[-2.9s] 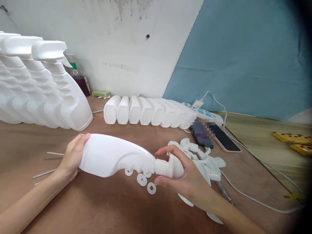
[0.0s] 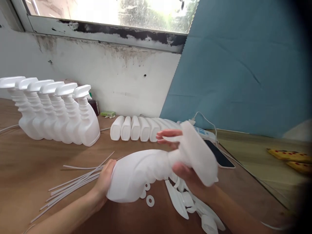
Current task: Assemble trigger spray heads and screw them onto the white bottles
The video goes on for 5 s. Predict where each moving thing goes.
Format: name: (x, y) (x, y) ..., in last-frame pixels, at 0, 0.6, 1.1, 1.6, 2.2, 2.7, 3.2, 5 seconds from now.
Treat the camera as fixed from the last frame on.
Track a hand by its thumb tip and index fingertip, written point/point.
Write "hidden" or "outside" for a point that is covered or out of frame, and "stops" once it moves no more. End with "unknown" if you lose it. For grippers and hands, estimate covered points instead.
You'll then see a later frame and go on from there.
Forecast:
white plastic bottle: (136, 174) (119, 159) (95, 126) (99, 126) (99, 127) (101, 127) (102, 123) (102, 123)
white trigger spray head: (195, 153) (133, 103) (104, 81) (99, 95) (97, 94) stops
right hand: (173, 166)/(166, 136) (116, 106)/(134, 117) (90, 84)/(106, 92) (90, 99)/(102, 101) (88, 105)/(99, 98) (91, 109)/(102, 96) (149, 130)/(140, 127) outside/(130, 230)

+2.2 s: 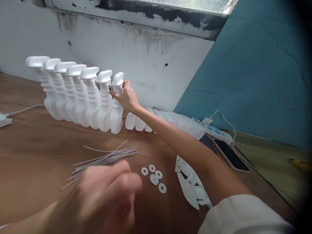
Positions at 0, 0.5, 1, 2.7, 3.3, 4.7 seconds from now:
white trigger spray head: hidden hidden hidden (150, 217) (154, 173) (150, 176)
white ring washer: (144, 171) (144, 171) (144, 171) (143, 168) (151, 168) (149, 178)
right hand: (110, 91)/(119, 85) (112, 95)/(122, 83) (171, 123)/(162, 118) outside/(147, 210) (150, 180)/(153, 159) (150, 185)/(148, 179)

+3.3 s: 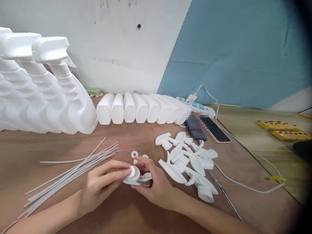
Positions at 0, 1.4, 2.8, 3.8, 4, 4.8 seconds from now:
white trigger spray head: (136, 177) (132, 183) (134, 181) (131, 185) stops
white ring washer: (132, 172) (132, 183) (131, 180) hidden hidden hidden
thin white dip tube: (80, 164) (80, 164) (80, 164) (80, 164) (80, 164) (74, 150)
left hand: (119, 176)/(133, 172) (128, 188)/(133, 187) (126, 185)/(133, 180) (85, 170)/(89, 157) (66, 178)/(69, 163) unknown
right hand: (133, 186)/(133, 160) (132, 196)/(130, 187) (134, 191)/(134, 171) (134, 195)/(131, 180) stops

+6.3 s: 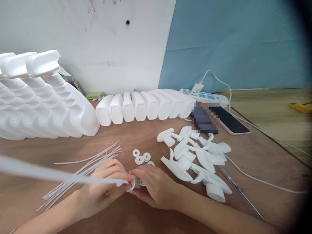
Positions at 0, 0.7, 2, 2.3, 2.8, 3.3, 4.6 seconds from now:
white plastic bottle: (104, 110) (104, 110) (104, 110) (97, 125) (73, 137) (40, 154) (91, 147)
white trigger spray head: (132, 185) (130, 184) (130, 183) (130, 182) (132, 181) (171, 138) (221, 132)
thin white dip tube: (61, 175) (60, 205) (91, 155) (95, 152) (105, 136) (87, 110) (163, 131)
left hand: (127, 183)/(137, 183) (127, 181)/(126, 190) (102, 121)/(103, 102) (98, 139)/(97, 125) unknown
right hand: (132, 191)/(130, 179) (131, 191)/(129, 178) (131, 196)/(131, 177) (131, 195)/(131, 177) (130, 199)/(135, 178) (169, 148)/(173, 128) (209, 140)/(209, 119)

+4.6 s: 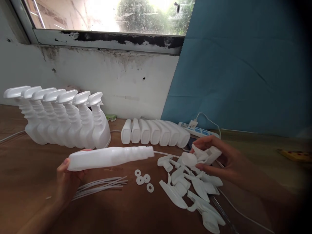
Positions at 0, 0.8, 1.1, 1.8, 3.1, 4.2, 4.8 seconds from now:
white plastic bottle: (107, 158) (118, 168) (122, 168) (120, 170) (112, 177) (113, 175) (108, 183)
white trigger spray head: (199, 158) (177, 162) (182, 154) (179, 156) (172, 179) (168, 163) (174, 178)
left hand: (74, 155)/(85, 153) (90, 161)/(101, 159) (90, 165)/(104, 160) (90, 169)/(102, 157) (94, 172)/(94, 163) (99, 176)/(93, 157) (132, 188)/(142, 166)
right hand: (191, 162)/(193, 149) (168, 166)/(167, 156) (171, 156)/(175, 146) (166, 161)/(171, 154) (163, 181)/(157, 176) (157, 168)/(157, 167) (162, 165)/(159, 175)

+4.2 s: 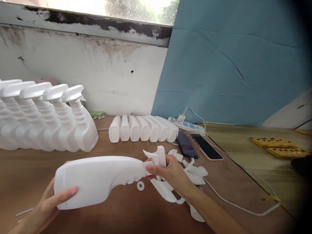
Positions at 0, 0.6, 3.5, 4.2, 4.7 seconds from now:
white plastic bottle: (97, 180) (84, 197) outside hidden hidden
white trigger spray head: (157, 161) (163, 177) hidden hidden hidden
white trigger spray head: hidden hidden (152, 159) (146, 160) (116, 204)
left hand: (80, 183)/(75, 160) (119, 191)/(128, 168) (30, 219)/(40, 193) outside unknown
right hand: (146, 168)/(146, 165) (150, 165)/(148, 175) (150, 177)/(143, 169) (151, 168)/(145, 161) (121, 213)/(117, 193)

